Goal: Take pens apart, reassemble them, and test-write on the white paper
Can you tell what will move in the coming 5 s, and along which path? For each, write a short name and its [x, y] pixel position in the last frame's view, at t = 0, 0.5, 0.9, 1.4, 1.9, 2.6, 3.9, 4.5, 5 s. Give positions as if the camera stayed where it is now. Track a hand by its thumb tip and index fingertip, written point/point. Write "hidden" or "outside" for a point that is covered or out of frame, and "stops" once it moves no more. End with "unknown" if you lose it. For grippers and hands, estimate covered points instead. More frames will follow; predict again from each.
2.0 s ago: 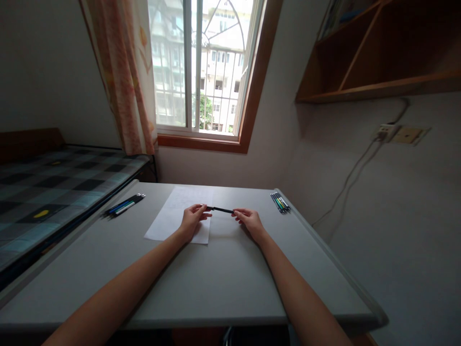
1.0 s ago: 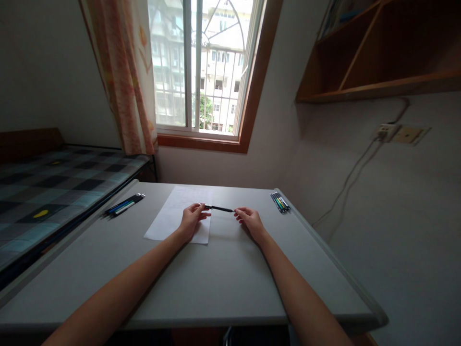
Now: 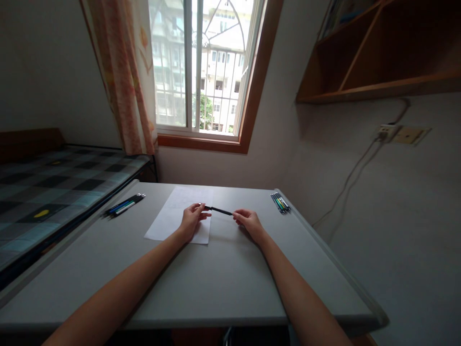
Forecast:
black pen barrel: [218, 210] [217, 208] [211, 201] [208, 198] stops
small conical pen tip: [233, 214] [234, 208] [236, 207] [236, 209] [233, 214] [224, 200] hidden [220, 199] [220, 199]
left hand: [206, 205]/[205, 206] [205, 204]/[204, 206] [198, 203]/[198, 204] [195, 201]/[195, 202] [191, 200]/[190, 203] [189, 201]/[189, 203] [191, 201]/[190, 203] stops
right hand: [234, 214]/[233, 215] [238, 210]/[234, 208] [239, 208]/[236, 208] [238, 210]/[237, 211] [234, 214]/[233, 211] [225, 201]/[223, 201] [222, 200]/[220, 196] [227, 192]/[222, 197] [225, 194]/[221, 198]

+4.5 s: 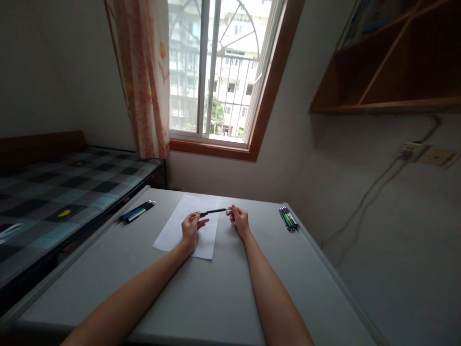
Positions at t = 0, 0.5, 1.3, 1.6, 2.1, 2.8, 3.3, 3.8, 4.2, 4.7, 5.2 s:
thin ink refill: hidden hidden [228, 210] [230, 210] [234, 210] [235, 210] [215, 212] stops
right hand: [233, 206]/[229, 210] [231, 208]/[227, 211] [236, 210]/[236, 209] [239, 209]/[239, 208] [244, 209]/[244, 208] [242, 209]/[243, 208] [227, 212]/[226, 210] [229, 211]/[228, 210] [234, 210]/[235, 209] [233, 216]/[231, 216] [232, 218]/[231, 218]

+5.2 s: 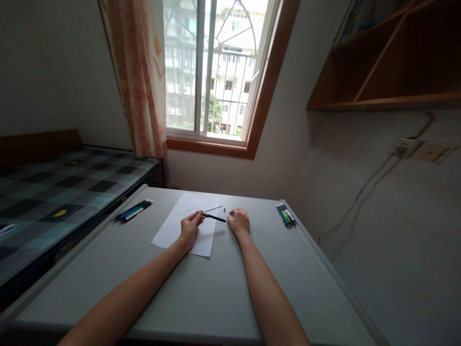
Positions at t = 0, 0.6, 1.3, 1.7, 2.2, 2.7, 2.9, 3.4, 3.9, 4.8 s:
black pen barrel: [213, 217] [213, 217] [213, 217] [213, 217] [214, 219] [214, 219] [214, 219] [213, 217] [207, 210] [207, 213]
thin ink refill: [213, 209] [213, 209] [213, 209] [218, 208] [238, 207] stops
left hand: [202, 213]/[202, 212] [202, 213]/[202, 213] [203, 213]/[203, 212] [203, 213]/[203, 212] [202, 213]/[203, 212] [203, 213]/[203, 212] [203, 213]/[203, 212] [201, 212]/[201, 212] [192, 207]/[192, 207] [208, 215]/[209, 212]
right hand: [231, 215]/[230, 215] [228, 216]/[227, 213] [222, 211]/[219, 205] [224, 210]/[221, 209] [237, 213]/[234, 210] [236, 213]/[232, 214] [235, 213]/[232, 214] [232, 209]/[229, 208] [221, 212]/[219, 214] [215, 220]/[212, 217]

